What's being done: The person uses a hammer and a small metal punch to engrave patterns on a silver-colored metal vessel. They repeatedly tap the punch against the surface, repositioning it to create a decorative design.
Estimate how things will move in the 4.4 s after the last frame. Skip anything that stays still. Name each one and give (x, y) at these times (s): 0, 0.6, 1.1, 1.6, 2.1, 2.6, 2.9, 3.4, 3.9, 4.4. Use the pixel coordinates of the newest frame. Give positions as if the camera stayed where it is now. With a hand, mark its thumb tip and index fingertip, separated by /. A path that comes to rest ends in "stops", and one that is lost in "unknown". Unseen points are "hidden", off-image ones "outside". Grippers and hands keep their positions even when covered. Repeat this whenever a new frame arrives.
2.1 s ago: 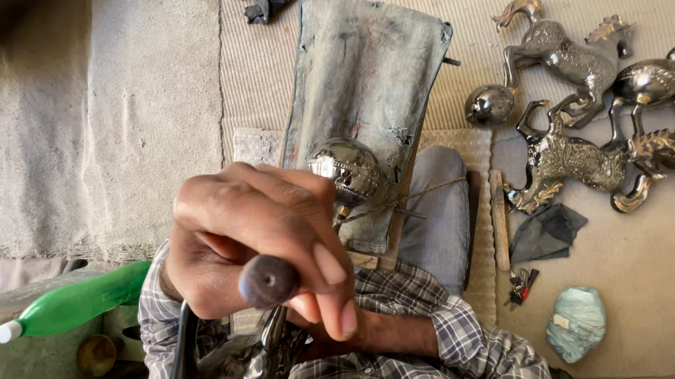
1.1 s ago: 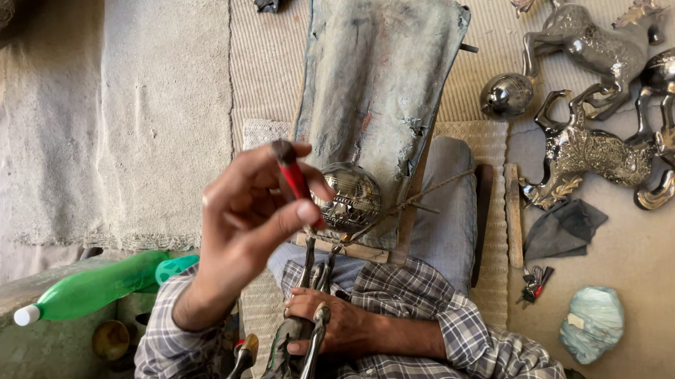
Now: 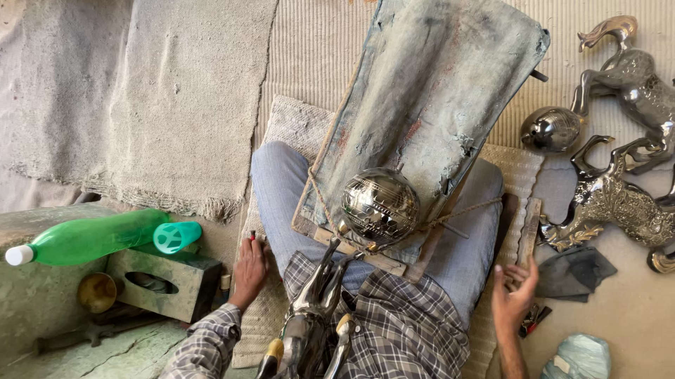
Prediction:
short red metal punch: (253, 237) (229, 228) (356, 170) (371, 177) (370, 187) (375, 186) (376, 185) (376, 187) (373, 188) (238, 222)
dark wooden mallet stick: (504, 232) (502, 242) (572, 215) (602, 137) (450, 131) (429, 145) (456, 97) (411, 143) (408, 157) (516, 213)
left hand: (272, 233)/(262, 234) (241, 224)/(244, 212) (364, 188)/(361, 150) (374, 200)/(377, 156) (374, 206)/(381, 169) (378, 204)/(389, 174) (376, 203)/(387, 171) (378, 203)/(389, 175) (376, 196)/(389, 177) (236, 218)/(247, 202)
right hand: (495, 259)/(536, 241) (491, 272)/(505, 236) (570, 260)/(584, 228) (540, 223)/(572, 188) (500, 186)/(510, 110) (511, 181)/(474, 117) (512, 181)/(478, 106) (521, 181)/(466, 110) (526, 181)/(471, 118) (499, 245)/(536, 194)

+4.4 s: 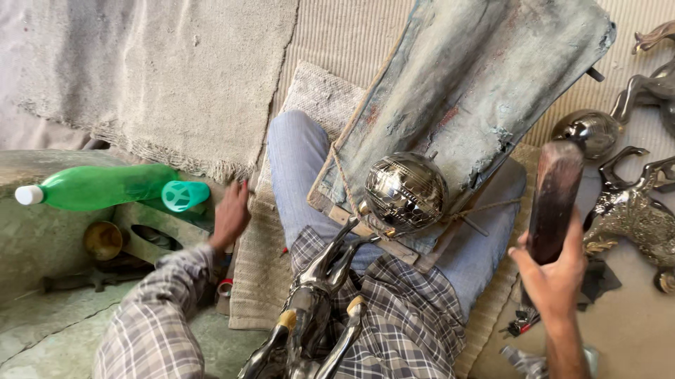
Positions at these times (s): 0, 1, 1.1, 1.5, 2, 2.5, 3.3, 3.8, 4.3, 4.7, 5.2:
short red metal punch: (248, 188) (257, 222) stops
long red metal punch: hidden hidden (255, 174) (409, 118) (475, 175) (478, 175) (467, 180) (463, 181) (465, 179) stops
dark wooden mallet stick: (551, 216) (537, 258) (548, 261) (541, 274) (516, 253) (526, 240) (558, 229) (508, 204) (532, 204) (529, 197) (530, 189)
left hand: (248, 184)/(260, 169) (279, 194)/(275, 189) (266, 161)/(262, 160) (413, 138)/(422, 102) (456, 193)/(496, 157) (459, 195)/(500, 162) (452, 198)/(497, 160) (447, 199)/(491, 162) (449, 197)/(492, 158) (448, 194)/(495, 154) (452, 193)/(497, 153)
right hand: (514, 245)/(564, 198) (496, 275)/(551, 243) (499, 270)/(548, 253) (484, 264)/(512, 259) (475, 270)/(498, 259) (483, 261)/(506, 250) (510, 251)/(551, 224) (500, 248)/(551, 197) (503, 247)/(549, 188) (501, 246)/(543, 186) (511, 243)/(556, 176)

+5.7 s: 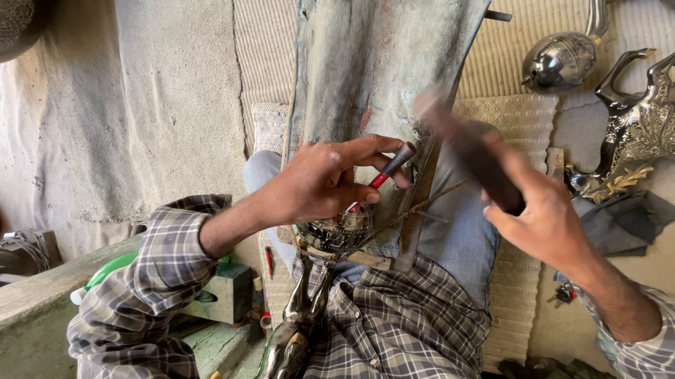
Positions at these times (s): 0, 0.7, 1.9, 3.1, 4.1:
long red metal punch: (382, 177) (374, 174) (365, 170) (357, 167) (346, 165)
dark wooden mallet stick: (475, 156) (498, 141) (477, 122) (476, 103) (457, 82)
left hand: (375, 197)/(403, 145) (371, 194)/(397, 143) (365, 193)/(387, 141) (353, 191)/(376, 141) (344, 189)/(365, 142)
right hand: (486, 209)/(495, 135) (484, 207)/(498, 121) (486, 196)/(484, 108) (482, 180)/(479, 86) (491, 166)/(468, 77)

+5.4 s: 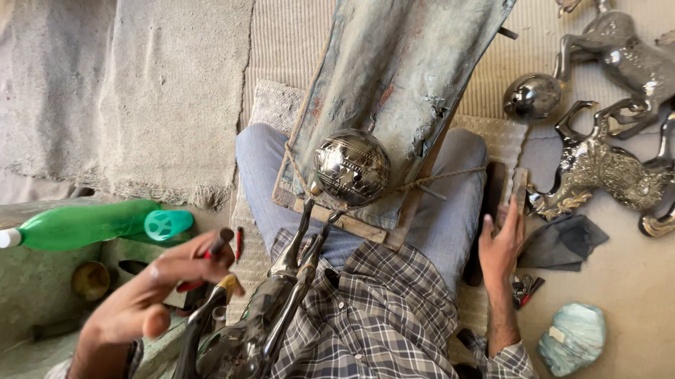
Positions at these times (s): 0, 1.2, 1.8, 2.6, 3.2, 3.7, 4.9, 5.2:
long red metal punch: (209, 257) (179, 313) (151, 268) (153, 277) outside outside (265, 162) (283, 176)
engraved metal horse statue with ball base: (258, 321) (266, 311) (244, 304) (247, 307) (225, 266) (198, 166) (416, 107) (446, 99)
thin brown rope: (416, 184) (418, 180) (403, 191) (413, 180) (342, 168) (342, 168) (348, 209) (343, 190)
left hand: (151, 322)/(230, 287) outside/(215, 346) (171, 346)/(182, 317) (176, 373)/(193, 329) (10, 378)/(100, 316) outside (311, 223)/(301, 168) (324, 196)/(320, 193)
right hand: (485, 207)/(517, 179) (498, 107)/(489, 117) (451, 218)/(459, 214) (520, 159)/(536, 150) (254, 346)/(255, 261) (274, 238)/(272, 176) (478, 316)/(487, 190) (517, 322)/(535, 187)

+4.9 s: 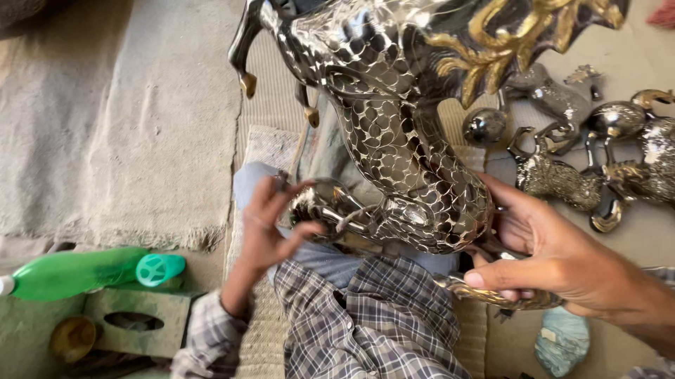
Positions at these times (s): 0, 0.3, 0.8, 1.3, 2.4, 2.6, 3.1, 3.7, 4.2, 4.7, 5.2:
short red metal punch: (236, 283) (236, 283) (236, 283) (236, 283) (236, 283) (236, 283) (236, 283) (236, 283) (238, 279) (240, 275) (214, 217)
long red metal punch: (281, 181) (296, 192) (223, 188) outside hidden hidden hidden hidden hidden hidden hidden
dark wooden mallet stick: (471, 245) (471, 245) (471, 245) (471, 245) (471, 245) (471, 245) (471, 245) (471, 245) (471, 245) (471, 245) (487, 252)
engraved metal horse statue with ball base: (395, 137) (417, 125) (515, 137) (426, 82) (346, 162) (362, 171) (376, 232) (373, 238) (368, 295) (391, 310) (391, 310)
thin brown rope: (353, 216) (348, 200) (303, 174) (318, 183) stops
left hand: (323, 230)/(310, 185) (333, 206)/(329, 203) (259, 195)/(261, 194) (223, 49)/(237, 43) (290, 264)/(300, 247) (324, 258)/(336, 246) (362, 322)/(357, 293) (363, 328)/(368, 311) (261, 320)/(275, 318) (248, 273)/(231, 273) (214, 227)/(223, 222)
right hand: (477, 279)/(465, 185) (507, 273)/(499, 175) (568, 304)/(555, 211) (563, 215)/(533, 91) outside outside (398, 65)/(436, 82) (367, 78)/(413, 97) (415, 113)/(416, 126) (448, 252)/(463, 245) (461, 254)/(497, 227)

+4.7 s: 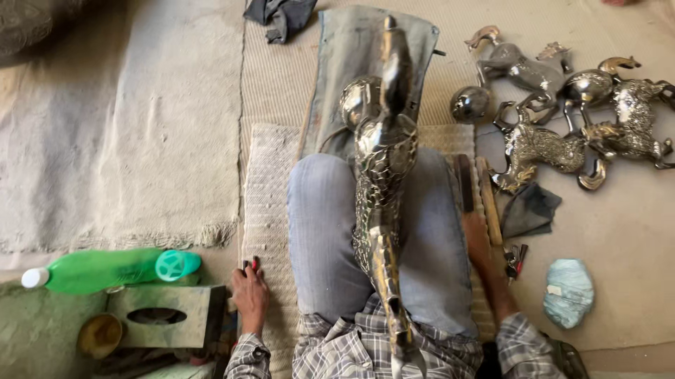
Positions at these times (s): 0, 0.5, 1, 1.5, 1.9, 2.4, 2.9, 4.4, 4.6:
short red metal punch: (254, 265) (233, 202) (356, 197) (358, 207) hidden hidden hidden hidden hidden
dark wooden mallet stick: (464, 189) (475, 202) (584, 151) (604, 168) (598, 201) (666, 204) (643, 203) outside (599, 194)
left hand: (263, 257)/(248, 259) (238, 199)/(244, 196) (370, 201)/(372, 175) (382, 202)/(380, 190) (368, 201)/(365, 188) (361, 200)/(364, 194) (348, 202)/(357, 188) (352, 207)/(355, 208) (355, 204)/(352, 216)
right hand: (442, 218)/(454, 211) (453, 215)/(480, 187) (497, 217)/(524, 175) (482, 263)/(512, 197) (465, 263)/(504, 194) (492, 212)/(506, 191) (496, 204)/(508, 185) (512, 196)/(498, 170) (508, 193)/(486, 172)

